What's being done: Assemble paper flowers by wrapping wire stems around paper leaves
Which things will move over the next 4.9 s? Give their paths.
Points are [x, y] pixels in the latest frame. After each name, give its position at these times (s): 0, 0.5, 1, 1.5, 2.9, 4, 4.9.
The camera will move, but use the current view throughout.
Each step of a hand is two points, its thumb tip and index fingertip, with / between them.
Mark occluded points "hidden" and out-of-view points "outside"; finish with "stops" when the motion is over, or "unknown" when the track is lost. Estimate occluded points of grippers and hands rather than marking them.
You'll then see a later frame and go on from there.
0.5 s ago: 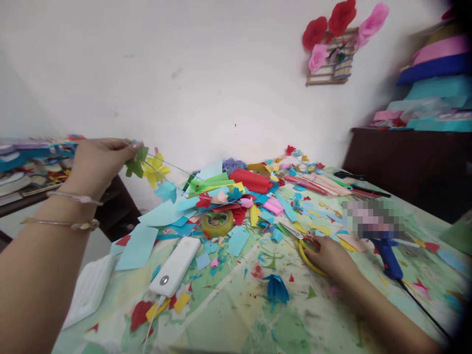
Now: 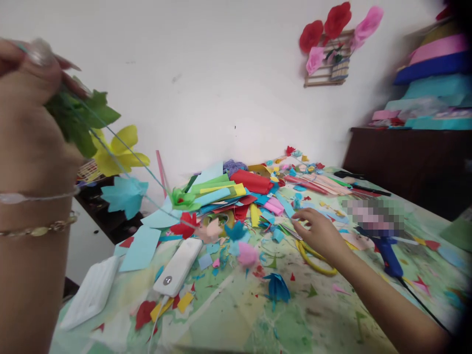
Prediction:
wire garland of colorful paper flowers: [172, 207] [157, 230] [203, 198] [217, 202] [214, 202] [225, 211] [227, 202]
right hand: [293, 220]/[290, 221] [198, 262]/[194, 254] [265, 183]/[267, 184] [284, 189]/[284, 191] [225, 180]/[215, 178] [220, 192]/[217, 189] [227, 179]/[225, 185]

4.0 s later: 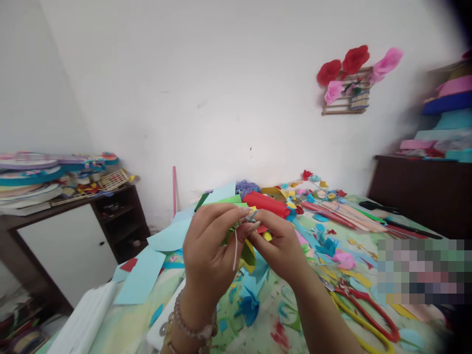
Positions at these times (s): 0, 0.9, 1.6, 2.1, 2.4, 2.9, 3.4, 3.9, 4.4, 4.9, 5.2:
wire garland of colorful paper flowers: [252, 258] [253, 245] [253, 248] [241, 250] [233, 260] [229, 251] [225, 237] [235, 255] [260, 253] [267, 260] [268, 260]
left hand: [243, 222]/[254, 215] [240, 214]/[244, 217] [237, 233]/[251, 227] [206, 230]/[221, 224] [231, 234]/[235, 224] [226, 215]/[226, 219] [226, 214]/[230, 220] [227, 207]/[227, 210] [256, 222]/[258, 217] [260, 222]/[264, 232] [263, 222]/[264, 228]
right hand: [244, 229]/[240, 223] [253, 213]/[249, 219] [247, 215]/[244, 224] [239, 232]/[238, 236] [230, 240]/[226, 238] [221, 249]/[222, 239] [216, 254]/[213, 259] [242, 230]/[237, 232] [275, 212]/[272, 216] [262, 219]/[259, 209] [264, 216]/[259, 211]

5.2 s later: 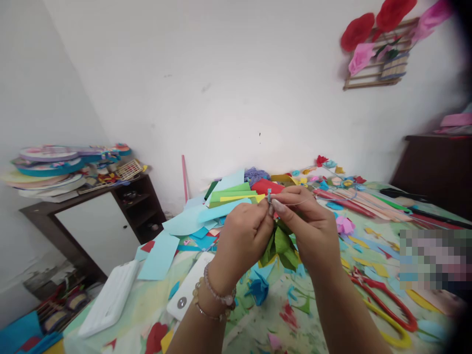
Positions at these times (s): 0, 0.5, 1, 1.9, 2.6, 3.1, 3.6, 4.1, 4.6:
wire garland of colorful paper flowers: [280, 251] [286, 254] [301, 262] [210, 131] [254, 256] [260, 256] [254, 255] [239, 249] [245, 251]
left hand: [275, 211]/[276, 217] [282, 219]/[281, 234] [297, 229]/[298, 241] [226, 94]/[233, 97] [326, 291]/[324, 295] [324, 296]/[328, 308] [316, 281]/[320, 289] [308, 259]/[308, 264] [315, 279]/[313, 284]
right hand: [276, 204]/[271, 199] [282, 206]/[284, 205] [296, 206]/[296, 211] [374, 190]/[359, 194] [337, 250]/[335, 265] [326, 264]/[331, 279] [329, 275]/[322, 277] [345, 286]/[325, 281] [326, 268]/[326, 295]

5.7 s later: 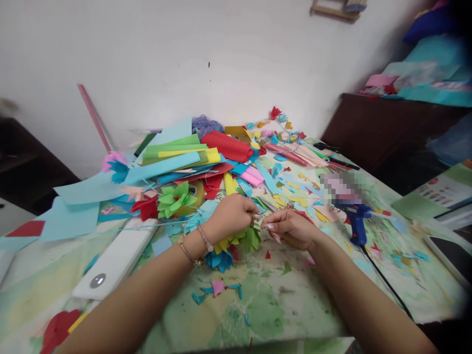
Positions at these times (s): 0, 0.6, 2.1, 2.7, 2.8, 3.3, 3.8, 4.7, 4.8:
wire garland of colorful paper flowers: [188, 208] [194, 210] [194, 210] [193, 209] [193, 206] [197, 210] [199, 210] [187, 209] [189, 209]
left hand: [249, 216]/[257, 221] [263, 224]/[261, 230] [264, 221]/[262, 226] [260, 222]/[257, 231] [256, 217]/[253, 226] [252, 228]/[258, 237] [254, 235]/[262, 241] [252, 215]/[252, 223] [251, 215]/[251, 223]
right hand: [266, 228]/[263, 230] [275, 231]/[277, 238] [272, 214]/[267, 222] [267, 213]/[270, 200] [272, 207]/[276, 198] [265, 217]/[271, 225] [265, 220]/[267, 229] [267, 210]/[266, 222] [266, 209]/[264, 216]

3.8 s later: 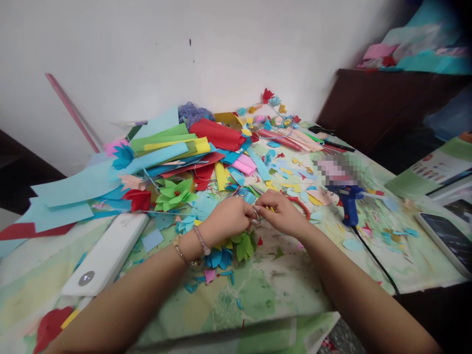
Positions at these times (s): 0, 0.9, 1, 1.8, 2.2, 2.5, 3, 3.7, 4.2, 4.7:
wire garland of colorful paper flowers: [186, 203] [171, 201] [174, 201] [167, 204] [161, 213] [157, 216] [155, 218] [166, 200] [176, 200] [177, 200]
left hand: [245, 223]/[253, 228] [242, 204]/[243, 212] [241, 204]/[242, 211] [245, 207]/[244, 216] [247, 205]/[247, 212] [248, 203]/[249, 206] [242, 203]/[244, 207] [237, 203]/[246, 208] [251, 208]/[249, 215] [251, 212]/[247, 216]
right hand: [255, 207]/[257, 217] [254, 198]/[255, 209] [254, 197]/[254, 204] [250, 201]/[250, 221] [254, 205]/[253, 216] [254, 213]/[250, 216] [252, 210]/[250, 211] [254, 208]/[246, 211] [263, 200]/[248, 205] [254, 209]/[251, 215]

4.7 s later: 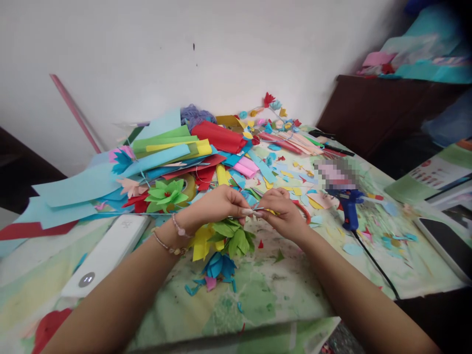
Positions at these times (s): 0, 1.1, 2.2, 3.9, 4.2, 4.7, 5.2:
wire garland of colorful paper flowers: [179, 202] [179, 203] [202, 212] [191, 207] [189, 206] [196, 199] [184, 201]
left hand: [253, 215]/[248, 219] [254, 215]/[251, 220] [214, 181]/[217, 184] unknown
right hand: [256, 212]/[252, 217] [266, 197]/[272, 180] [260, 194]/[259, 195] [259, 197]/[258, 200] [259, 197]/[259, 205] [255, 199]/[256, 211] [251, 204]/[252, 213]

